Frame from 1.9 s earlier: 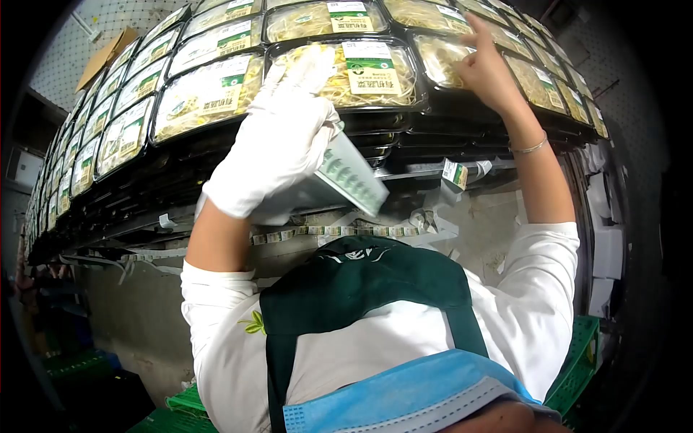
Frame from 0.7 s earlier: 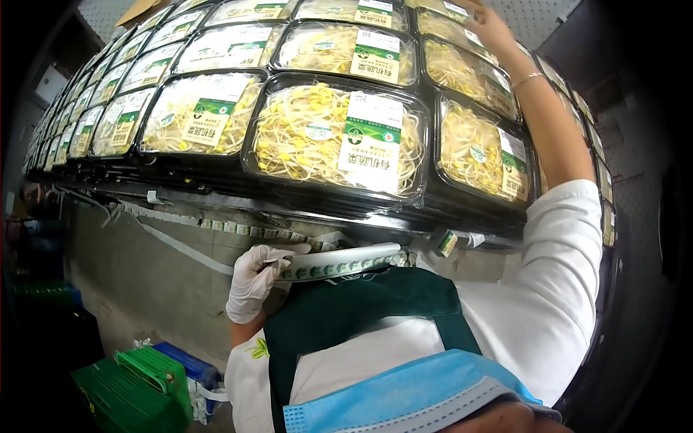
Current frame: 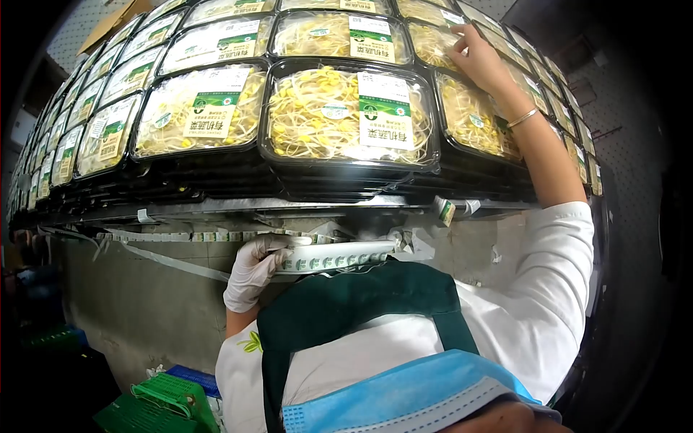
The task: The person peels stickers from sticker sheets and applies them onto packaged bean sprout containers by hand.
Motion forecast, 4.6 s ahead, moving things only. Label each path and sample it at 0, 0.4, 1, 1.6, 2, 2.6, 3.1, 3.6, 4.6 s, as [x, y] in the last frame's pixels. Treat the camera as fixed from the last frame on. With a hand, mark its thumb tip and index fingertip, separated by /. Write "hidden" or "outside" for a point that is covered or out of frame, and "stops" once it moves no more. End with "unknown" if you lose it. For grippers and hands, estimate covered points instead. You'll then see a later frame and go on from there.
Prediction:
white sheet of green stickers: [334, 258] [321, 257] [349, 235] [370, 238] [389, 224] [336, 200] [320, 206] [341, 218] [413, 327]
left hand: [283, 253]/[285, 244] [274, 261]/[277, 251] [287, 249]/[286, 246] [321, 218]/[321, 195] [342, 218]/[329, 223] [309, 209]/[304, 217] [310, 212]/[300, 197] [336, 229]/[326, 219] [380, 347]/[365, 336]
right hand: [445, 52]/[451, 32] [462, 39]/[469, 28] [424, 19]/[444, 16] [350, 211]/[334, 191] [362, 196]/[365, 190] outside [482, 8]/[491, 12] [477, 17]/[492, 18] [458, 302]/[455, 286]

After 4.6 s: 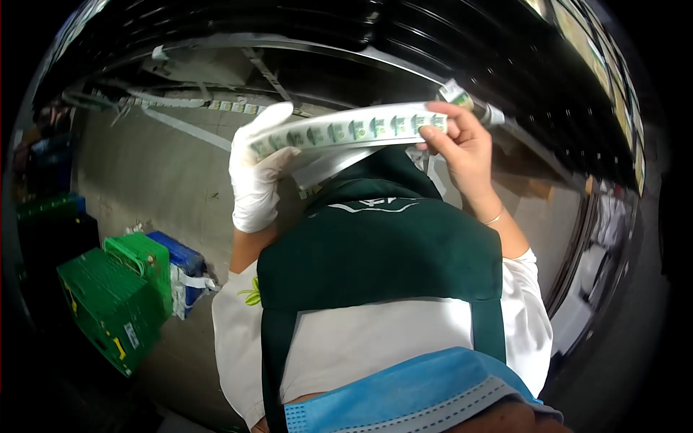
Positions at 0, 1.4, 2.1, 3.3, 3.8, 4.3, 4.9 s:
white sheet of green stickers: [346, 132] [536, 114] [472, 79] [476, 109] [538, 134] [605, 147] [595, 152]
small green oval sticker: hidden hidden hidden hidden hidden [592, 132] [613, 118]
left hand: [291, 144]/[276, 118] [496, 69]/[495, 59] [420, 59]/[418, 49] [427, 79]/[431, 68] [508, 90]/[508, 80] [603, 133]/[602, 122] [585, 110]/[584, 108]
right hand: [428, 130]/[427, 108] [607, 92]/[606, 82] unknown

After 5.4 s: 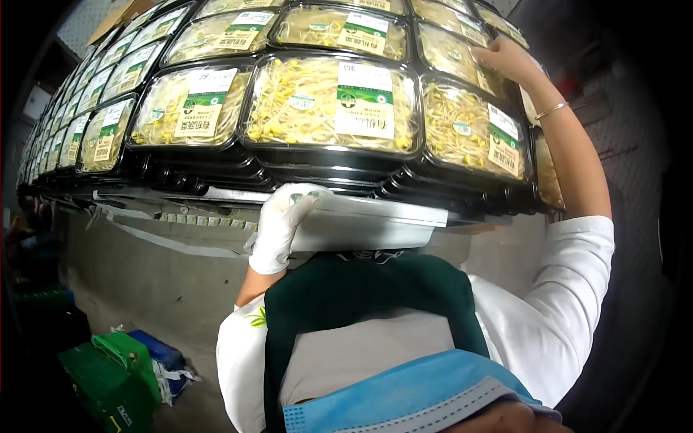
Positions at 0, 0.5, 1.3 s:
white sheet of green stickers: [368, 224] [346, 211] [319, 203]
left hand: [314, 199]/[320, 193] [290, 195]/[298, 190] [266, 199]/[267, 192]
right hand: [472, 50]/[492, 61] [447, 18]/[467, 27] outside

